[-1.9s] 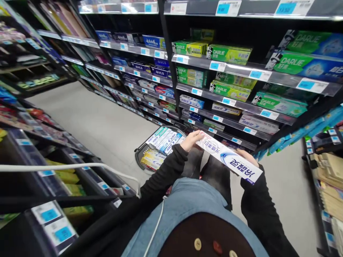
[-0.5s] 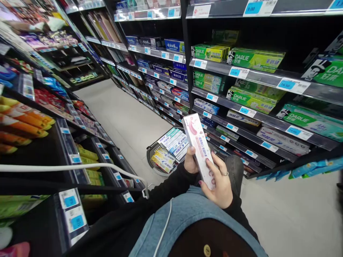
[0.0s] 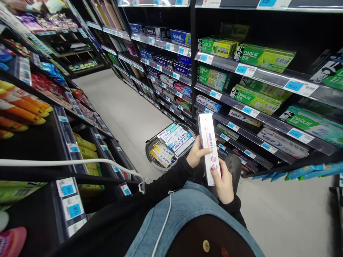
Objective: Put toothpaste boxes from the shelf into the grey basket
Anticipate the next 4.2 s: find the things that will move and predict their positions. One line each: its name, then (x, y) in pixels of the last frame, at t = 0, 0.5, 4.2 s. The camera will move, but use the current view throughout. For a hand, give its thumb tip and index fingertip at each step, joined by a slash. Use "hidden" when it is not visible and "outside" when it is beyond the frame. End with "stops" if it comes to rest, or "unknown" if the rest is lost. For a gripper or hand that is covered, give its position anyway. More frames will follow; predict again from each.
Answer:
white and pink toothpaste box: (210, 148) (207, 151) (168, 138)
left hand: (214, 150)/(209, 136) (213, 156)/(213, 137) (179, 152)/(179, 153)
right hand: (212, 167)/(213, 158) (216, 169)/(216, 159) (267, 151)/(276, 150)

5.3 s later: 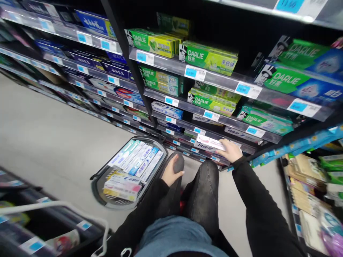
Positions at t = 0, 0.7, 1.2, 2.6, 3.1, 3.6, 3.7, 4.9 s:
white and pink toothpaste box: (212, 143) (199, 171) (195, 169) (113, 193) (113, 184) (115, 182) (116, 181) (122, 179)
white and pink toothpaste box: hidden (242, 135) (242, 135) (242, 135) (242, 135) (242, 135) (242, 135) (233, 133)
left hand: (183, 171)/(178, 153) (173, 183)/(169, 159) (168, 183)/(163, 158) (121, 186)/(126, 186) (122, 176)/(122, 181) (139, 179)/(137, 179) (141, 179)/(139, 178) (172, 175)/(165, 167)
right hand: (217, 149)/(218, 142) (227, 188)/(216, 163) (226, 181)/(224, 161) (196, 189)/(191, 179) (200, 191)/(201, 186) (207, 178)/(208, 173) (211, 173)/(212, 168) (229, 135)/(233, 131)

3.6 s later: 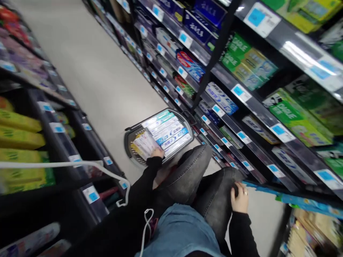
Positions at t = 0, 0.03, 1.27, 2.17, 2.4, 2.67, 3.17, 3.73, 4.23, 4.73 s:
white and pink toothpaste box: (292, 165) (292, 165) (287, 159) (293, 213) (307, 230) (321, 243) (285, 203) (247, 188) (197, 182) (144, 153)
left hand: (165, 150)/(162, 149) (166, 151)/(165, 150) (199, 165)/(194, 153) (258, 217)/(256, 183) (248, 224)/(245, 183) (243, 224)/(239, 180) (238, 186)/(232, 156) (217, 183)/(213, 168) (193, 184)/(189, 178) (146, 150)/(141, 150)
right hand: (234, 188)/(235, 183) (240, 186)/(242, 181) (282, 160)/(288, 157) (299, 215)/(305, 204) (316, 239)/(333, 226) (321, 247)/outside (301, 211)/(296, 195) (265, 186)/(255, 181) (232, 171)/(225, 171) (235, 187)/(232, 185)

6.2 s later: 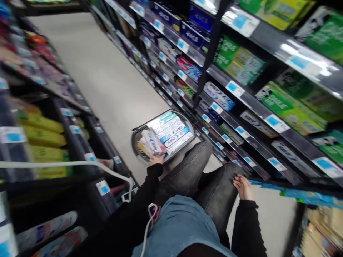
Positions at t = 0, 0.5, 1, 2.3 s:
white and pink toothpaste box: (153, 143) (161, 141) stops
white and pink toothpaste box: (294, 159) (294, 159) (297, 155) (318, 204)
left hand: (165, 154)/(160, 154) (202, 163)/(196, 149) (201, 162)/(196, 148) (233, 186)/(231, 154)
right hand: (241, 175)/(239, 175) (293, 159)/(300, 159) (286, 156)/(293, 154) (314, 223)/outside

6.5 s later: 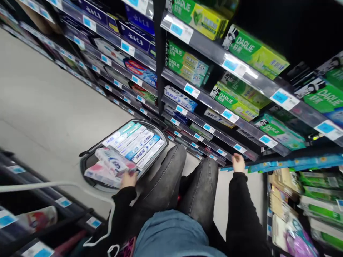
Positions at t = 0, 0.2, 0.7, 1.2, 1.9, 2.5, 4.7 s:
white and pink toothpaste box: hidden hidden hidden (245, 138) (222, 174) (214, 179) (109, 167)
left hand: (139, 172)/(134, 170) (171, 174)/(165, 162) (176, 171)/(169, 158) (179, 174)/(170, 159) (202, 190)/(198, 162) (179, 162)/(176, 157) (125, 160)/(120, 163)
right hand: (232, 154)/(232, 154) (244, 141)/(248, 140) unknown

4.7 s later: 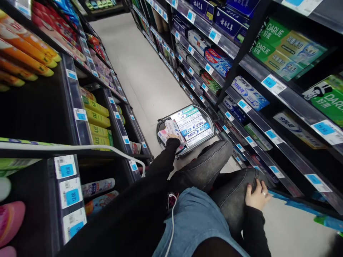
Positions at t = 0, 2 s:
white and pink toothpaste box: (175, 133) (186, 132)
left hand: (183, 132)/(179, 132) (219, 160)/(216, 145)

